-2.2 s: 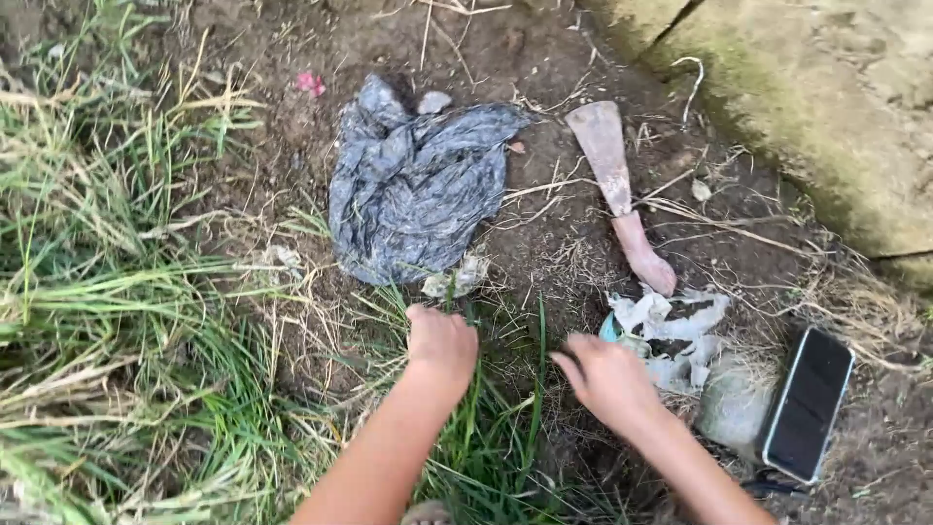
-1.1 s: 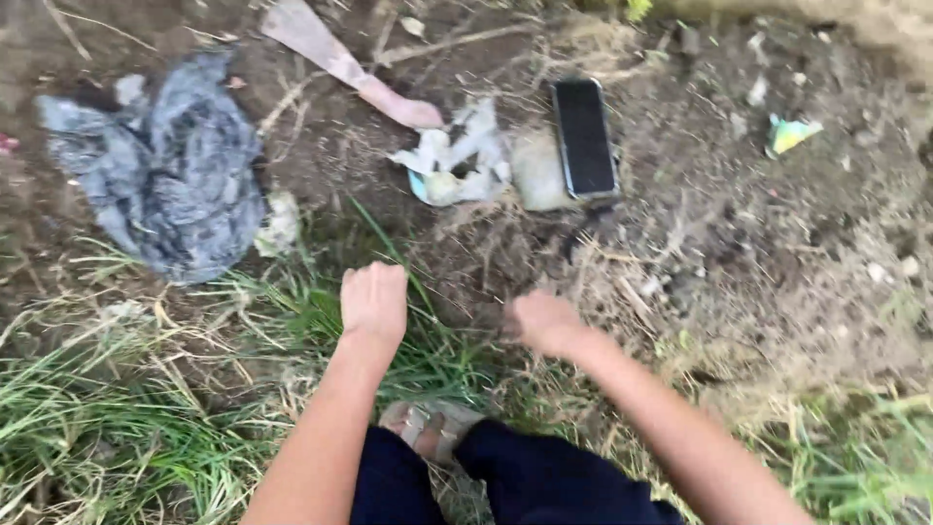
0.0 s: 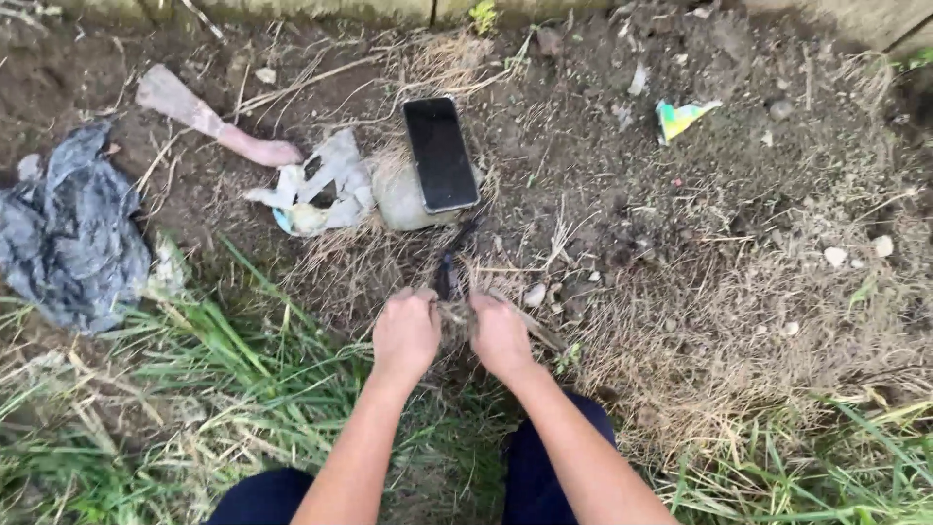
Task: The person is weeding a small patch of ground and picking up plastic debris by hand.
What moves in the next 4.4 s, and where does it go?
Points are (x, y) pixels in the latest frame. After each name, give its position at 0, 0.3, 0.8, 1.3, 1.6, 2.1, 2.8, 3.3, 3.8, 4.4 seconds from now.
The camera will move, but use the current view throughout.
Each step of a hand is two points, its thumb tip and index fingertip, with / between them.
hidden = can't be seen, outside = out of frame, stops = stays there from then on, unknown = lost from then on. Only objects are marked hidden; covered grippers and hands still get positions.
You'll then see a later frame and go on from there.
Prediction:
short wooden stick: (534, 325) (534, 325) (530, 315) (637, 289) stops
clump of dry grass and roots: (456, 312) (470, 306) (481, 325) (479, 310) (482, 315) (493, 320) (507, 313) (510, 320) (515, 318) (512, 330)
left hand: (430, 313)/(437, 306) (475, 299)/(476, 311) (479, 305)/(464, 326) (462, 336)/(462, 337) (466, 339)/(466, 341) (489, 334)/(477, 344) (513, 297)/(506, 296) (488, 308)/(491, 308) (523, 314)/(516, 328) (493, 321)/(490, 324)
right hand: (480, 320)/(471, 320) (478, 339)/(469, 335) (526, 328)/(538, 323) (476, 303)/(483, 316) (487, 303)/(484, 308) (504, 318)/(500, 336) (509, 302)/(498, 300) (517, 319)/(518, 309) (519, 327)/(510, 333) (535, 331)/(545, 315)

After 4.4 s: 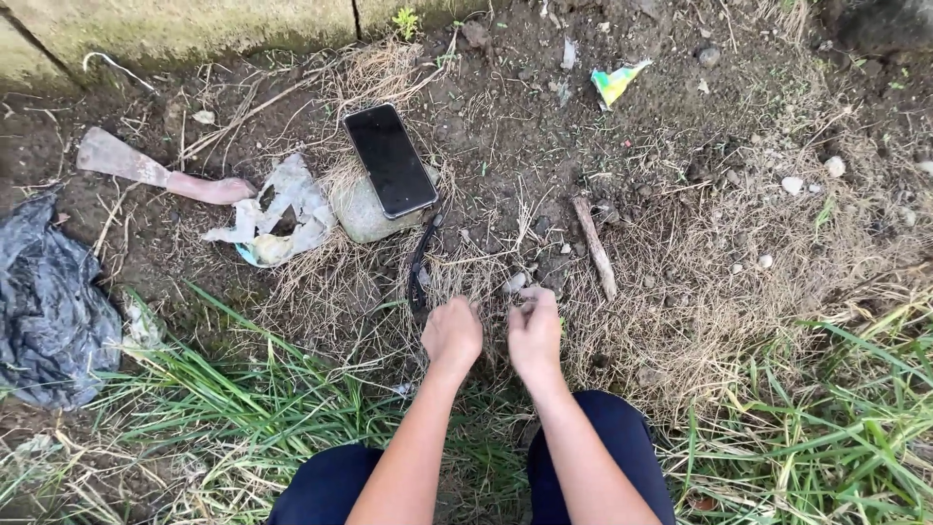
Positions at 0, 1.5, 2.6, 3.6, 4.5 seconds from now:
clump of dry grass and roots: (493, 314) (504, 411) (434, 340) (449, 357) (508, 375)
left hand: (472, 309)/(471, 313) (475, 373)/(480, 389) (439, 368)/(438, 370) (432, 378)/(423, 363) (522, 358)/(529, 360)
right hand: (516, 310)/(522, 293) (546, 359)/(543, 346) (431, 316)/(425, 320) (482, 324)/(477, 336) (501, 360)/(501, 366)

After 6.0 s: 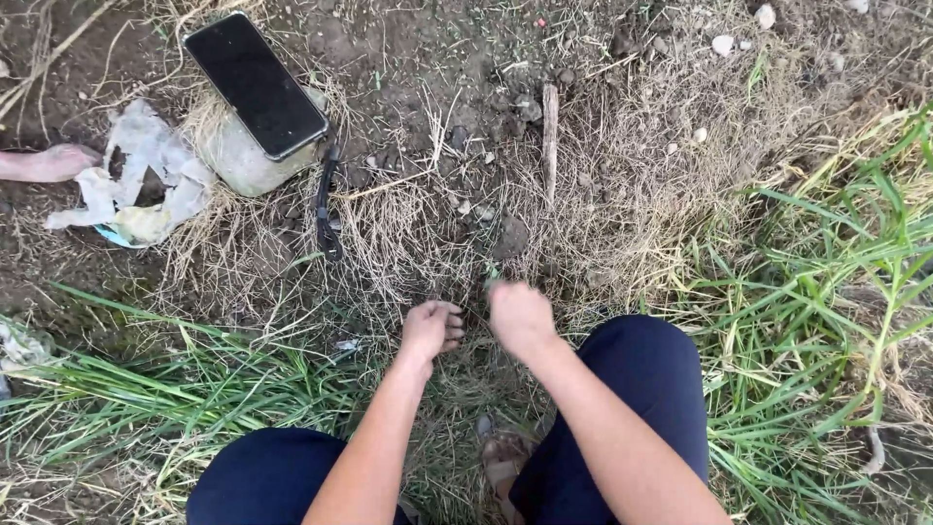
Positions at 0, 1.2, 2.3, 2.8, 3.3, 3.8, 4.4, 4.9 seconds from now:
left hand: (444, 309)/(458, 310) (415, 318)/(430, 319) (424, 322)/(440, 323) (464, 298)/(478, 300) (490, 282)/(496, 280) (437, 301)/(445, 320) (440, 316)/(438, 324) (449, 318)/(452, 328)
right hand: (490, 304)/(495, 307) (478, 276)/(481, 286) (476, 285)/(477, 260) (520, 252)/(518, 225) (512, 268)/(520, 280) (527, 262)/(532, 264) (548, 234)/(555, 243) (487, 328)/(487, 326)

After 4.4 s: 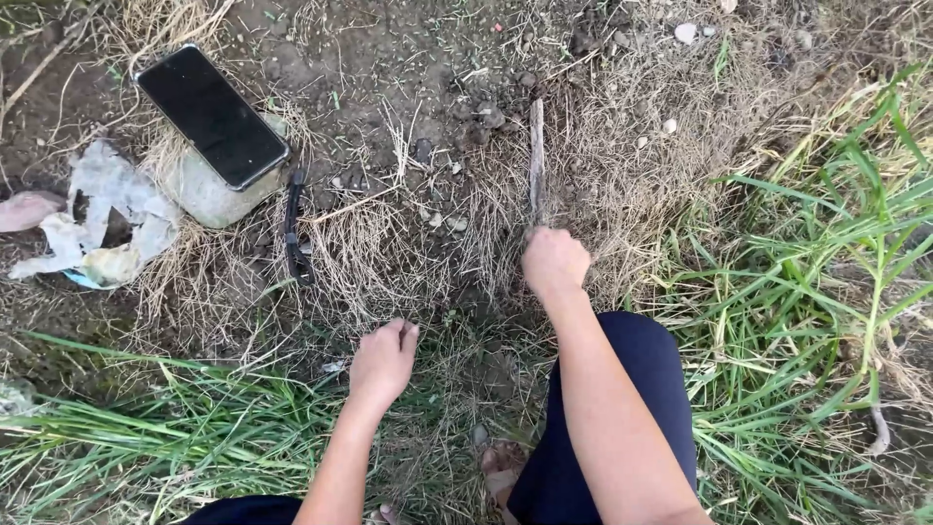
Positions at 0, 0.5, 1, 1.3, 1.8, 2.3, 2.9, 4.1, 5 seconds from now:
tuft of dry grass with soil: (510, 233) (510, 233) (520, 242) (510, 273) (523, 233) (486, 259) (487, 207) (509, 218) hidden
left hand: (421, 334)/(420, 341) (431, 334)/(435, 343) (432, 330)/(439, 337) (431, 326)/(438, 332) (441, 323)/(449, 331) (437, 329)/(447, 333) (430, 328)/(440, 334) (438, 319)/(445, 317) (415, 319)/(431, 324)
right hand: (527, 240)/(536, 248) (470, 341)/(470, 339) (535, 255)/(534, 260) (500, 331)/(499, 340) (511, 251)/(548, 223) (507, 312)/(507, 321) (484, 222)/(494, 230) (505, 194)/(502, 180) (454, 258)/(487, 264)

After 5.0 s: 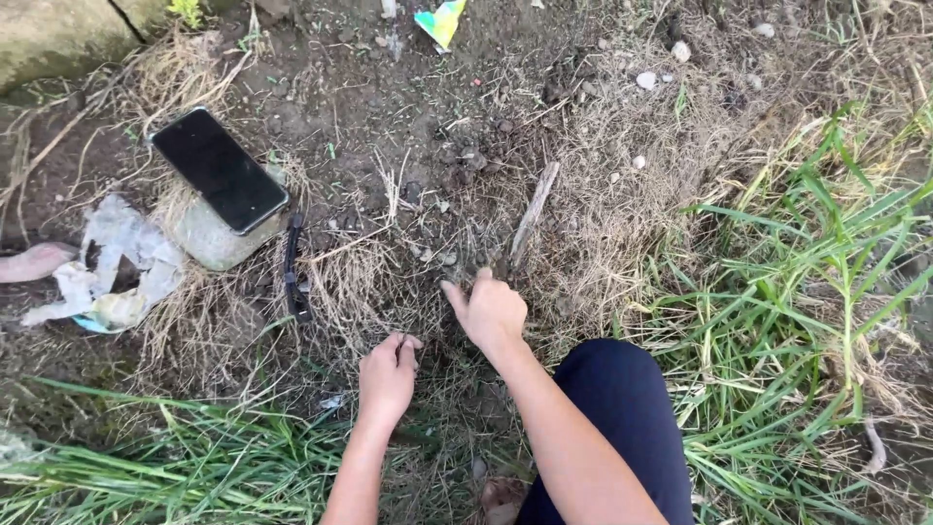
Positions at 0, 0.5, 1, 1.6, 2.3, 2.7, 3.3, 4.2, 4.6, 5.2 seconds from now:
left hand: (407, 344)/(422, 349) (397, 346)/(412, 352) (396, 347)/(410, 354) (405, 349)/(419, 351) (402, 355)/(415, 358) (408, 353)/(420, 358) (408, 353)/(422, 356) (400, 350)/(414, 352) (403, 350)/(418, 355) (425, 340)/(439, 345)
right hand: (442, 285)/(475, 290) (442, 326)/(452, 336) (434, 320)/(439, 332) (459, 381)/(470, 369) (457, 464)/(461, 465) (484, 370)/(501, 378) (488, 314)/(502, 312) (444, 302)/(450, 311) (457, 306)/(466, 308) (485, 330)/(493, 321)

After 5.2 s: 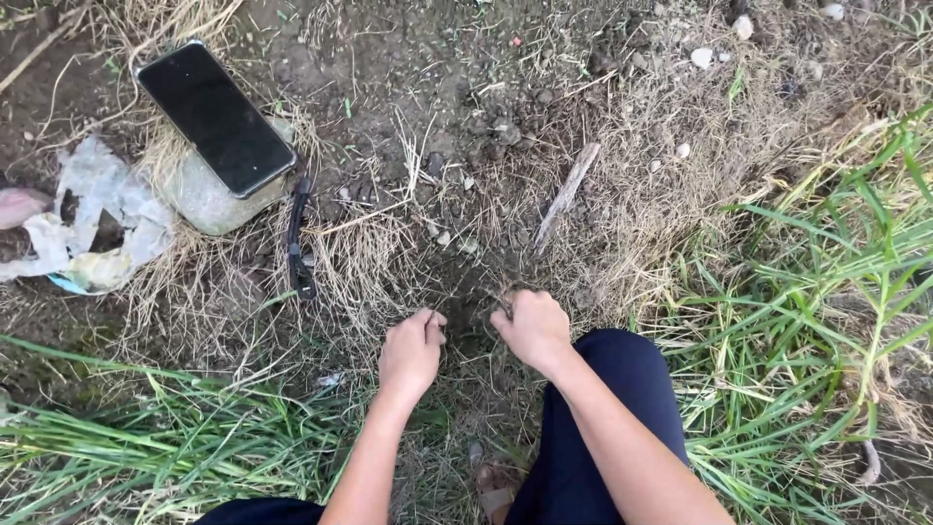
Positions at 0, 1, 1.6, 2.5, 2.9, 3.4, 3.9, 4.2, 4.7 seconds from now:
tuft of pale dry straw: (362, 262) (362, 262) (362, 262) (362, 262) (362, 262) (362, 262) (391, 248) (396, 252) (393, 286)
left hand: (436, 328)/(449, 333) (453, 385)/(461, 371) (370, 362)/(373, 358) (373, 346)/(374, 342) (358, 345)/(363, 340) (390, 303)/(359, 268) (408, 242)/(407, 246) (407, 248)/(404, 252) (409, 321)/(403, 318)
right hand: (497, 319)/(505, 309) (462, 415)/(466, 418) (456, 280)/(451, 272) (440, 285)/(443, 294) (377, 254)/(386, 269) (412, 255)/(420, 271) (406, 280)/(409, 293) (404, 281)/(408, 292) (414, 358)/(416, 368)

